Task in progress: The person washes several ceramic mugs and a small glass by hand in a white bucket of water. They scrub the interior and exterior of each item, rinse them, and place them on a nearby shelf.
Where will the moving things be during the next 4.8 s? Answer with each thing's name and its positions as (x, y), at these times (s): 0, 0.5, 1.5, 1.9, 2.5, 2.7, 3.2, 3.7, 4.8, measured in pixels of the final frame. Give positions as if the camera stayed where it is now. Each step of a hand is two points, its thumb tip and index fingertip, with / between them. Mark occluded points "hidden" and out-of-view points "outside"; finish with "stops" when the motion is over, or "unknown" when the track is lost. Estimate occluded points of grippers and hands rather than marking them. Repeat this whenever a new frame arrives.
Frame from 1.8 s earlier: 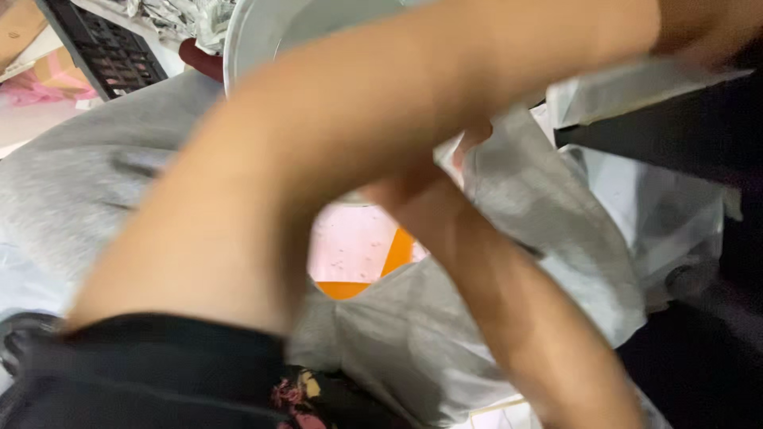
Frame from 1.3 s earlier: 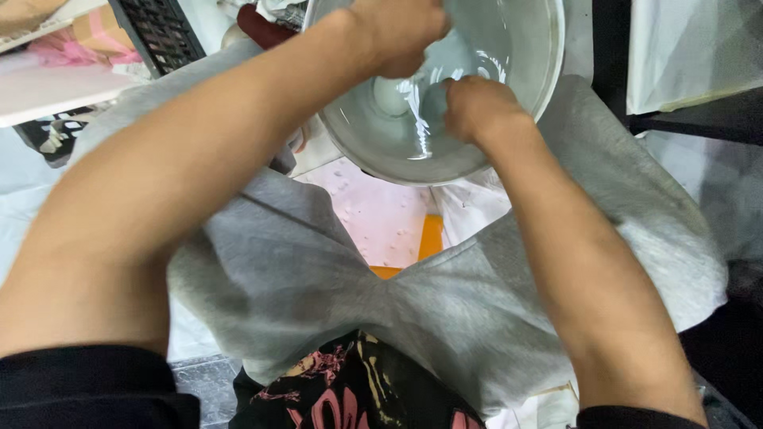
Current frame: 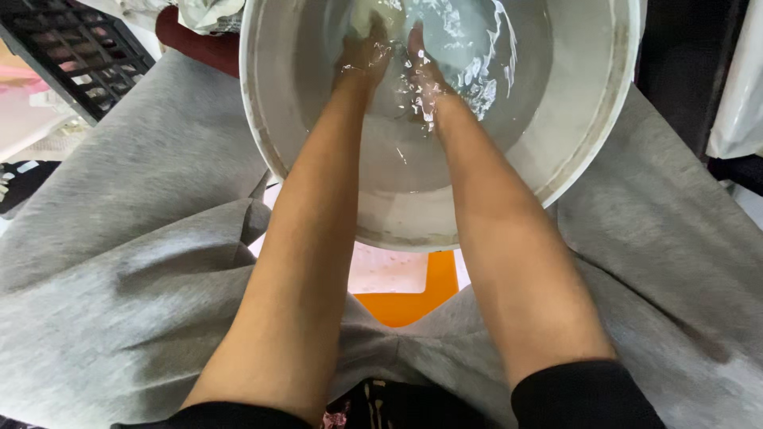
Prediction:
white ceramic mug with colorful prints: hidden (400, 84) (391, 89) (396, 64) (401, 59) (394, 81) (399, 84) (430, 87) (419, 169)
left hand: (388, 42)/(373, 19) (367, 22)/(350, 46) (375, 74)/(391, 42) (367, 59)/(377, 28) (368, 65)/(362, 49) (368, 74)/(360, 63) (376, 79)/(392, 54) (384, 79)/(407, 51) (390, 177)/(400, 137)
right hand: (413, 21)/(414, 37) (428, 38)/(415, 54) (406, 90)/(414, 62) (408, 77)/(414, 44) (429, 99)/(441, 76) (413, 112)/(438, 92) (421, 85)/(433, 72) (412, 193)/(418, 119) (408, 234)/(409, 220)

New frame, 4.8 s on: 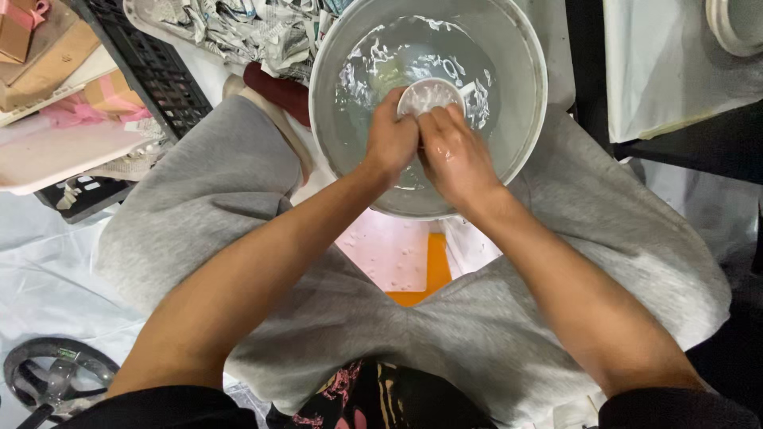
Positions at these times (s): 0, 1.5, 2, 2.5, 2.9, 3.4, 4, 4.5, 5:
white ceramic mug with colorful prints: (430, 105) (421, 91) (423, 93) (415, 97) (441, 117) (426, 98) (475, 94) (456, 90) (463, 95)
left hand: (408, 119)/(416, 91) (388, 41)/(420, 57) (384, 50)/(415, 60) (389, 49)/(421, 62) (431, 64)/(450, 88) (406, 45)/(422, 70) (454, 47)/(474, 88) (438, 31)/(464, 75) (446, 53)/(481, 54)
right hand: (424, 148)/(424, 135) (411, 103)/(438, 46) (409, 94)/(433, 51) (418, 103)/(418, 62) (461, 66)/(454, 97) (413, 109)/(403, 105) (527, 33)/(501, 54) (489, 43)/(466, 39) (501, 36)/(472, 42)

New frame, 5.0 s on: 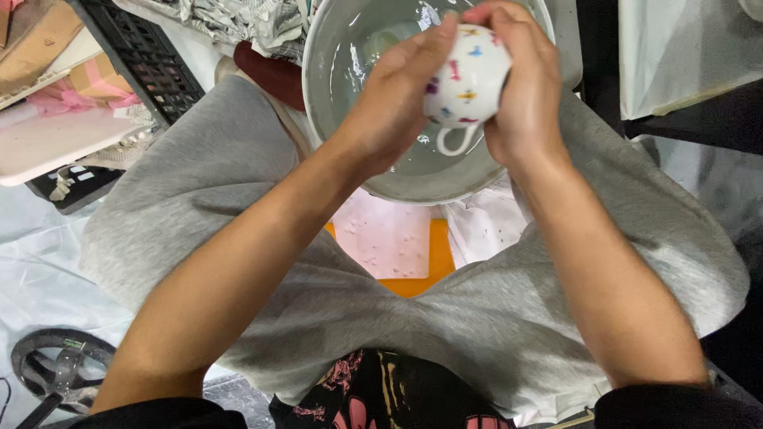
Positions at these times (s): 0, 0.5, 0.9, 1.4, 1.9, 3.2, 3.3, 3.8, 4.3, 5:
white ceramic mug with colorful prints: (466, 75) (461, 58) (488, 50) (495, 44) (493, 44) (464, 53) (455, 54) (429, 57) (424, 71) (414, 88)
left hand: (449, 29)/(485, 33) (429, 5)/(463, 31) (506, 69)/(501, 8) (506, 93)/(475, 79) (483, 59)/(476, 78) (446, 17)/(450, 1) (437, 9)/outside (410, 7)/(425, 1) (395, 19)/(426, 28) (386, 72)/(384, 66)
right hand: (505, 12)/(475, 21) (456, 40)/(457, 6) (536, 9)/(480, 23) outside/(479, 25) (543, 5)/(488, 14) (508, 8)/(447, 24) (501, 10)/(452, 14) (475, 22)/(442, 7) (443, 42)/(440, 35) (423, 55)/(431, 59)

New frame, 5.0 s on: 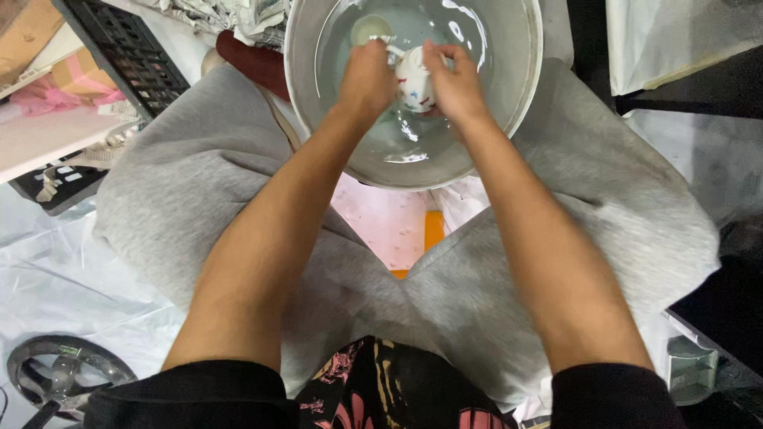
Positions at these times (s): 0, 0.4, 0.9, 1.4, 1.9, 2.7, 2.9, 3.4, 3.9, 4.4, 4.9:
white ceramic mug with colorful prints: (416, 80) (397, 69) (387, 102) (399, 90) (403, 96) (396, 80) (402, 82) (395, 84) (407, 84) (392, 122) (417, 82)
left hand: (388, 64)/(385, 58) (383, 38)/(372, 50) (387, 77)/(376, 81) (386, 95)/(373, 94) (391, 93)/(376, 97) (381, 99)/(371, 81) (389, 95)/(374, 83) (385, 99)/(387, 68) (403, 85)/(400, 58) (388, 118)/(377, 103) (407, 80)/(413, 55)
right hand: (426, 45)/(433, 50) (385, 78)/(410, 55) (381, 117)/(387, 99) (393, 123)/(392, 117) (390, 128)/(403, 119) (401, 115)/(391, 106) (407, 124)/(400, 107) (397, 124)/(391, 117) (406, 130)/(393, 93) (400, 142)/(395, 126) (431, 91)/(432, 71)

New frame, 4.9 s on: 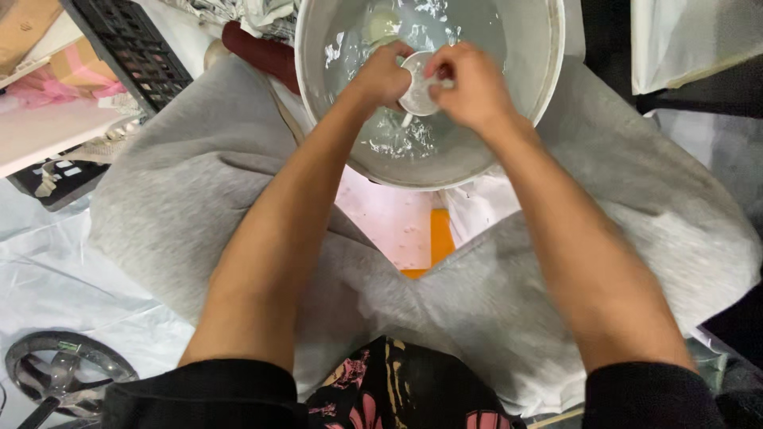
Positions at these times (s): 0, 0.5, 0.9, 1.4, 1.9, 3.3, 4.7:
white ceramic mug with colorful prints: (420, 83) (451, 39) (468, 11) (496, 3) (546, 8) (494, 45) (437, 92)
left hand: (410, 82)/(415, 57) (435, 41)/outside (456, 38)/outside unknown
right hand: (435, 92)/(435, 73) (495, 33)/(470, 36) (471, 55)/(463, 45) (494, 27)/(487, 6) (537, 72)/outside (487, 48)/(486, 29) (406, 128)/(420, 75)

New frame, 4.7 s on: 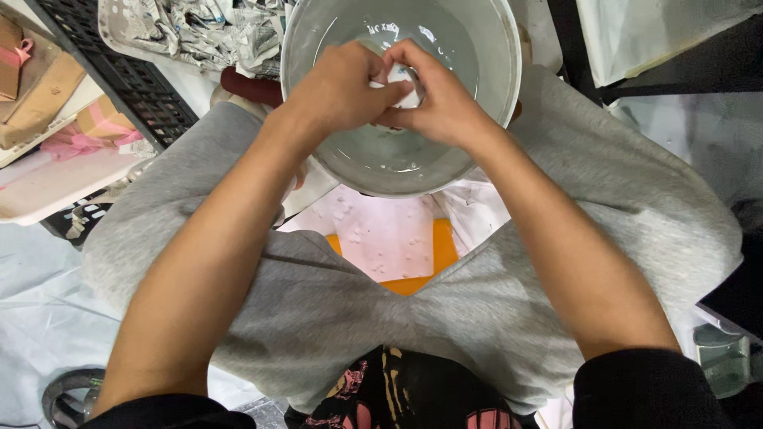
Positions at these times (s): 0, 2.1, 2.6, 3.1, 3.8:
white ceramic mug with colorful prints: (401, 86) (401, 33) (474, 2) (494, 7) (373, 76)
left hand: (401, 86)/(370, 94) outside unknown
right hand: (374, 123)/(380, 72) (433, 32)/(430, 62) outside/(494, 49) (473, 3)/(479, 34) (388, 74)/(425, 60)

